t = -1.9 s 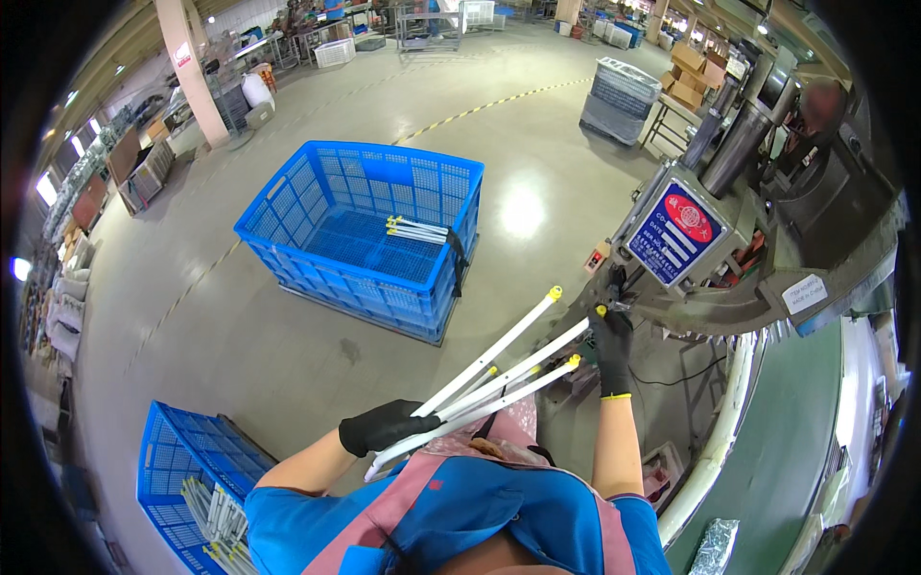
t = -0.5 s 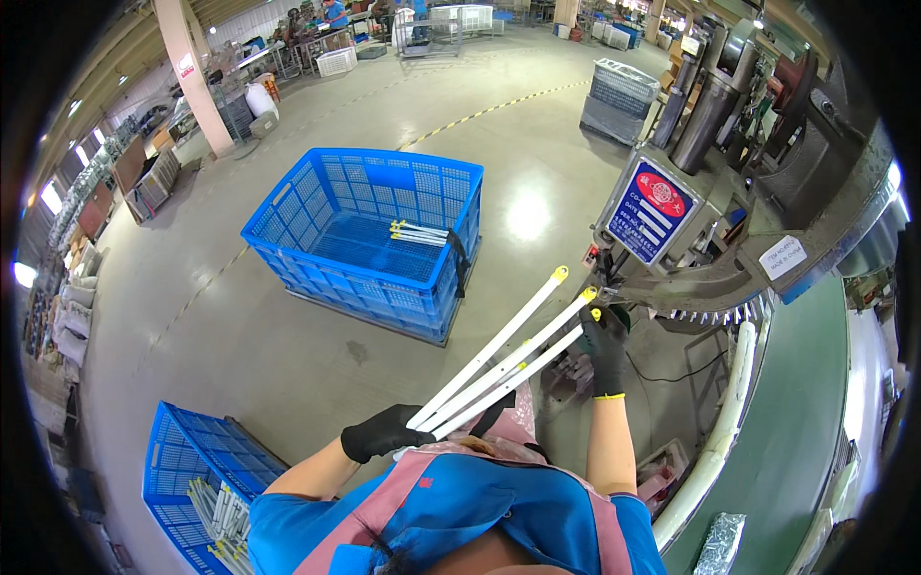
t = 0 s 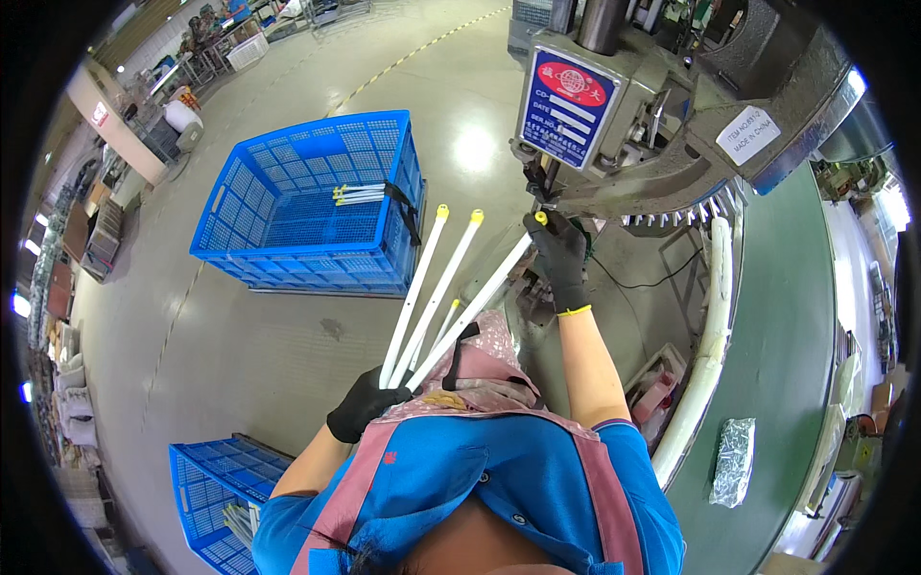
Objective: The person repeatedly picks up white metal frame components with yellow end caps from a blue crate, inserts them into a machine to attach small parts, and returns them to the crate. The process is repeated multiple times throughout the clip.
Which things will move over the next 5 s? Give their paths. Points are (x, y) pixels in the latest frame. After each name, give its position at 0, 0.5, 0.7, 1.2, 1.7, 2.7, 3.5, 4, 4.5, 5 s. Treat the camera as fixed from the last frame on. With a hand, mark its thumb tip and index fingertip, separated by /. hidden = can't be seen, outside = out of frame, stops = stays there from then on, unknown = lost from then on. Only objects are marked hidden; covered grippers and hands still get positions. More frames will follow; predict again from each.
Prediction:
bundle of white U-shaped tube frames with yellow caps: (437, 316) (432, 312) (431, 309) (431, 323) (426, 329) (303, 255) (336, 292) (384, 308) (417, 326) (430, 309)
left hand: (407, 396)/(410, 373) (398, 390)/(403, 370) (392, 390)/(399, 375) (392, 389)/(398, 382) (395, 389)/(402, 372) (211, 282)/(245, 218) (302, 299)/(297, 276) (346, 355)/(358, 341) (372, 362)/(384, 352) (396, 332)/(401, 339)
right hand: (529, 221)/(533, 214) (522, 221)/(530, 217) (524, 220)/(526, 216) (525, 244)/(526, 235) (531, 285)/(528, 290) (471, 255)/(415, 246) (297, 337)/(289, 339) (369, 352)/(352, 342) (517, 249)/(527, 244) (534, 221)/(544, 217)

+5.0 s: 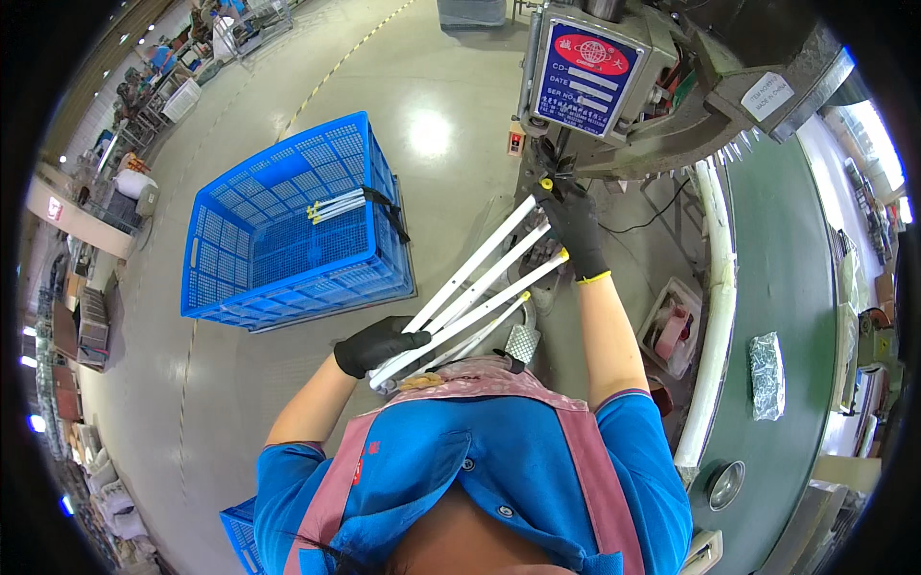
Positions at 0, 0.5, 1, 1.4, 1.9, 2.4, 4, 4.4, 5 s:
bundle of white U-shaped tube frames with yellow caps: (458, 305) (458, 308) (455, 315) (464, 319) (470, 314) (478, 317) (462, 322) (464, 318) (459, 314)
left hand: (430, 337)/(434, 342) (428, 338)/(432, 341) (424, 357)/(430, 348) (438, 367)/(443, 358) (446, 368)/(449, 358) (450, 374)/(454, 366) (443, 382)/(445, 372) (441, 388)/(445, 371) (442, 383)/(442, 363)
right hand: (537, 191)/(544, 186) (540, 195)/(547, 189) (532, 207)/(537, 200) (545, 220)/(546, 212) (541, 217)/(539, 209) (545, 224)/(545, 215) (520, 204)/(516, 201) (537, 243)/(534, 230) (545, 193)/(547, 183)

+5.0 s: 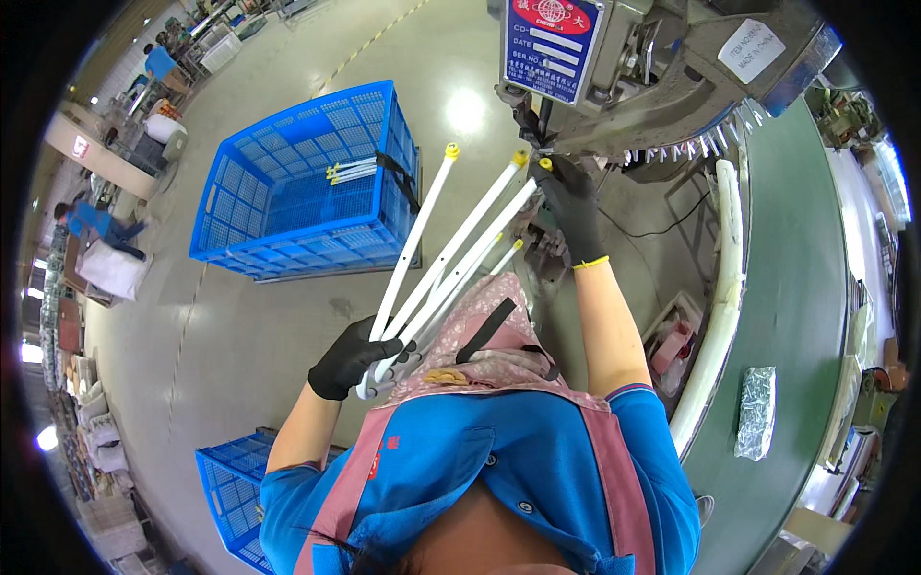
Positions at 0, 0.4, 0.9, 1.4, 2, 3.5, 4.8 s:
bundle of white U-shaped tube frames with yellow caps: (429, 280) (423, 282) (425, 291) (432, 293) (405, 315) (300, 572) (350, 551)
left hand: (400, 347)/(407, 328) (405, 347)/(413, 331) (399, 357)/(409, 344) (409, 357)/(415, 348) (416, 354)/(422, 340) outside (340, 517)/(343, 516)
right hand: (537, 172)/(542, 163) (525, 170)/(530, 163) (526, 167)/(529, 161) (528, 192)/(530, 196) (537, 260)/(533, 262) (298, 423)/(297, 421) (398, 398)/(398, 380)

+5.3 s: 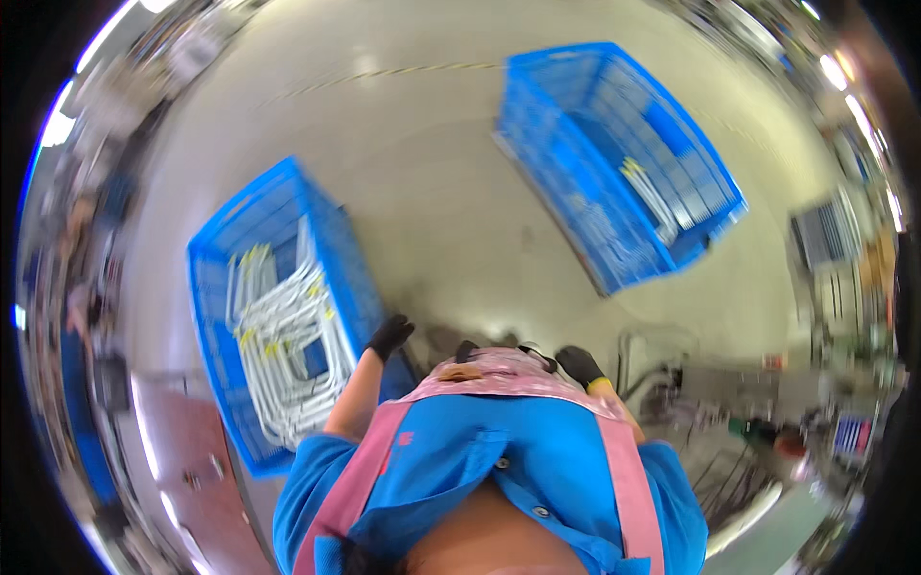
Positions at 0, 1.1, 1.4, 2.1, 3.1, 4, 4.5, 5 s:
bundle of white U-shaped tube frames with yellow caps: (651, 201) (651, 201) (651, 201) (654, 243) (716, 151) (782, 228) (718, 265) (624, 288)
left hand: (414, 327)/(406, 322) (639, 221)/(634, 224) (623, 253)/(619, 252) (629, 290)/(624, 278) (688, 172)/(695, 188) (748, 265)/(748, 265) (631, 308)/(644, 297) (607, 245)/(618, 269)
right hand: (556, 361)/(559, 362) (686, 269)/(695, 279) (694, 262)/(700, 267) (696, 268)/(702, 277) (688, 260)/(696, 270) (800, 225)/(778, 201) (819, 253)/(793, 218) (636, 288)/(639, 260)

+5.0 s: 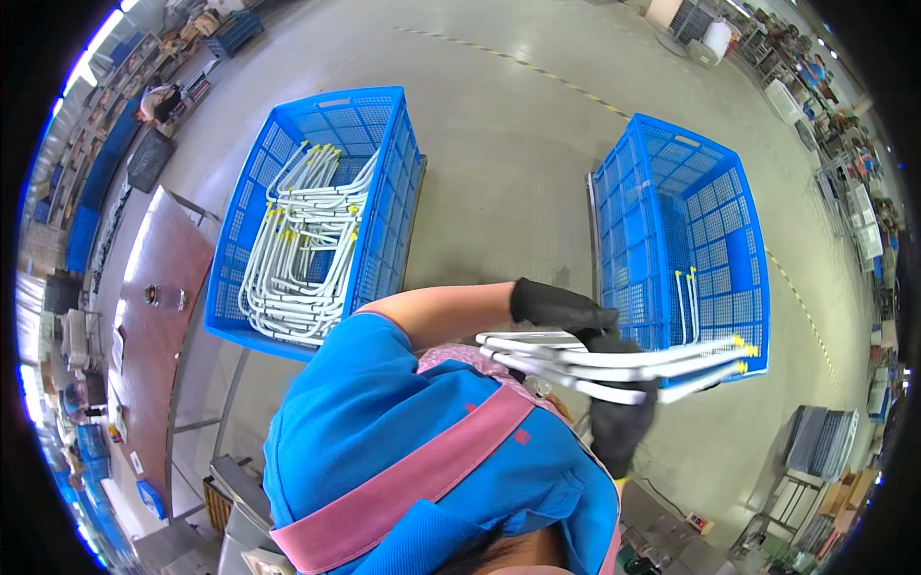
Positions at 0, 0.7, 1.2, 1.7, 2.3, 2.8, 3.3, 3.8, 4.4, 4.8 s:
bundle of white U-shaped tube frames with yellow caps: (604, 368) (576, 397) (563, 486) (594, 494) (598, 492) (590, 484) (593, 478) (598, 480) stops
left hand: (612, 321)/(611, 349) (541, 415)/(548, 407) (529, 502)/(542, 485) (582, 516)/(587, 505) (603, 496)/(592, 489) (604, 489)/(597, 486) (593, 483)/(590, 476) (586, 501)/(584, 493) (582, 501)/(586, 490) (581, 515)/(580, 505)
right hand: (613, 374)/(633, 352) (570, 454)/(584, 439) (637, 561)/(650, 556) (667, 566)/(674, 564) (674, 556)/(689, 559) (659, 545)/(668, 541) (665, 540)/(662, 539) (651, 554)/(650, 550) (653, 551)/(655, 546) (655, 552)/(659, 547)

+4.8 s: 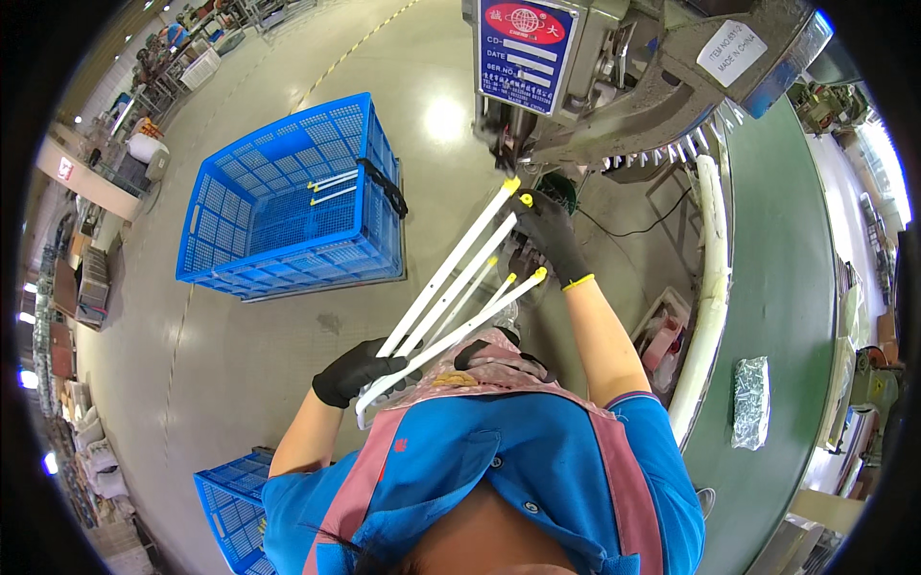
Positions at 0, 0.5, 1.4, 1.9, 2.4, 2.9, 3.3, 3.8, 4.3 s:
bundle of white U-shaped tube frames with yellow caps: (439, 305) (433, 291) (428, 293) (428, 300) (438, 300) (431, 297) (422, 297) (421, 313) (423, 309)
left hand: (405, 363)/(417, 352) (405, 354)/(413, 345) (396, 364)/(403, 356) (404, 367)/(412, 357) (399, 375)/(411, 361) (398, 373)/(406, 356) (405, 370)/(411, 355) (401, 382)/(410, 369) (400, 378)/(405, 367)
right hand: (512, 204)/(516, 194) (502, 181)/(507, 176) (501, 177)/(511, 179) (496, 199)/(503, 190) (514, 221)/(518, 213) (516, 199)/(517, 195) (505, 176)/(508, 167) (505, 189)/(509, 182) (524, 230)/(523, 234)

